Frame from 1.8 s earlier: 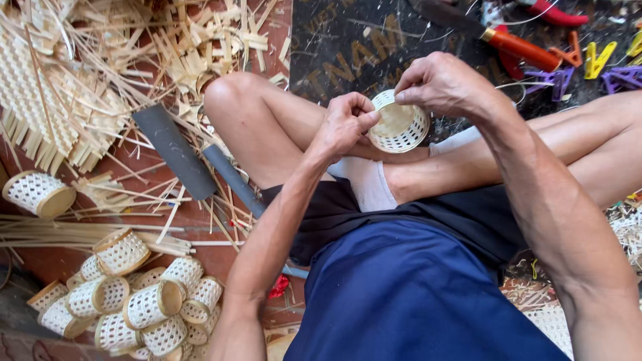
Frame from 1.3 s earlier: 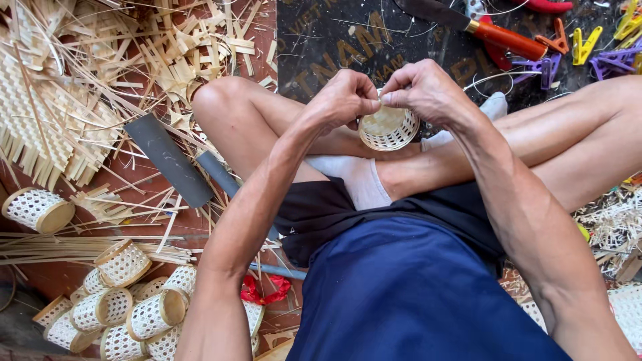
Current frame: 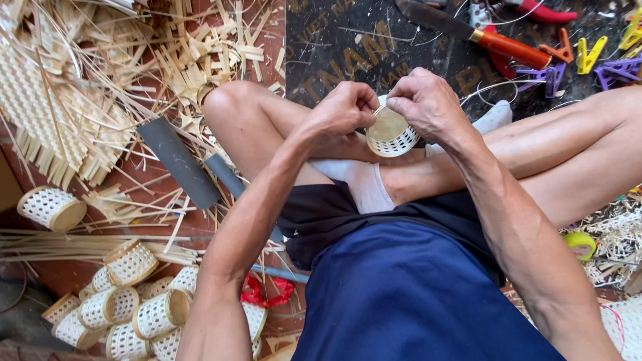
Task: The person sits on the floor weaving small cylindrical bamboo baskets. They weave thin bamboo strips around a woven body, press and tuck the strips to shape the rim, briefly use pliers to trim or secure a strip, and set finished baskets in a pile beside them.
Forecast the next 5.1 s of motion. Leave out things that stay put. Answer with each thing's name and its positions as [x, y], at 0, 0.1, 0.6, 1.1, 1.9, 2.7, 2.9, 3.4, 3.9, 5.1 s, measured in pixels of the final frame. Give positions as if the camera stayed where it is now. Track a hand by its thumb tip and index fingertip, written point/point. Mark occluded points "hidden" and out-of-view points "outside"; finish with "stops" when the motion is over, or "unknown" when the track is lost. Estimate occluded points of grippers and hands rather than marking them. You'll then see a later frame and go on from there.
small woven bamboo basket: [392, 128] [390, 126] [394, 122] [395, 122] [401, 124] [405, 124] [407, 125] [404, 134] stops
left hand: [375, 122]/[375, 116] [376, 114]/[374, 109] [375, 113]/[372, 112] [379, 105]/[377, 103] [381, 112]/[378, 108] [385, 107]/[383, 104] [385, 113]/[383, 109] [391, 120]/[389, 120] [390, 126]/[387, 123] [377, 138]/[378, 127]
right hand: [391, 103]/[393, 100] [387, 100]/[389, 97] [386, 99]/[386, 92] [394, 92]/[394, 87] [395, 96]/[400, 90] [419, 94]/[418, 80] [416, 100]/[416, 91] [410, 117]/[415, 117] [414, 130]/[413, 121] [413, 124]/[402, 114]

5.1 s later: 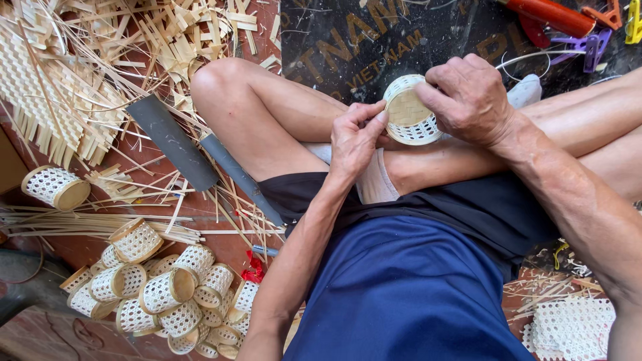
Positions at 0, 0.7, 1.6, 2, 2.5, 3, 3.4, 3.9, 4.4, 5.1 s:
small woven bamboo basket: [413, 110] [423, 106] [433, 105] [429, 107] [431, 107] [434, 108] [437, 113] [428, 117] [430, 116] [424, 117]
left hand: [387, 115]/[388, 102] [401, 117]/[404, 106] [411, 125]/[410, 116] [411, 127]/[411, 108] [412, 123]/[413, 105] [416, 121]/[416, 104] [412, 123]/[411, 109] [409, 117]/[408, 112] [411, 111]/[406, 106] [405, 115]/[396, 112]
right hand: [428, 100]/[416, 88] [403, 102]/[405, 102] [412, 104]/[415, 100] [412, 117]/[411, 117] [411, 111]/[411, 110] [430, 106]/[423, 105] [420, 89]/[432, 78] [421, 99]/[441, 101] [421, 97]/[439, 94] [414, 94]/[419, 87]

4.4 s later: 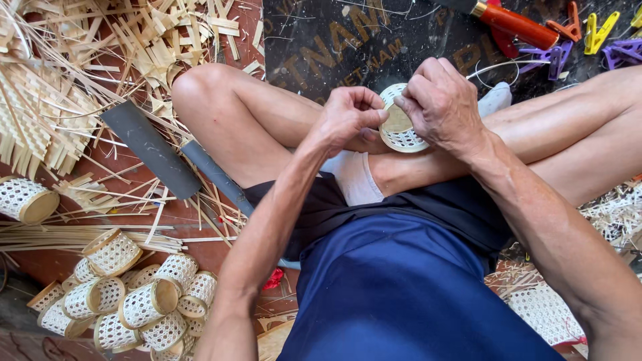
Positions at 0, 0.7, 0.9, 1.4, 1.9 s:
right hand: [398, 102]/[414, 99] [391, 99]/[395, 92] [402, 96]/[407, 91] [396, 102]/[412, 100] [395, 98]/[409, 89]

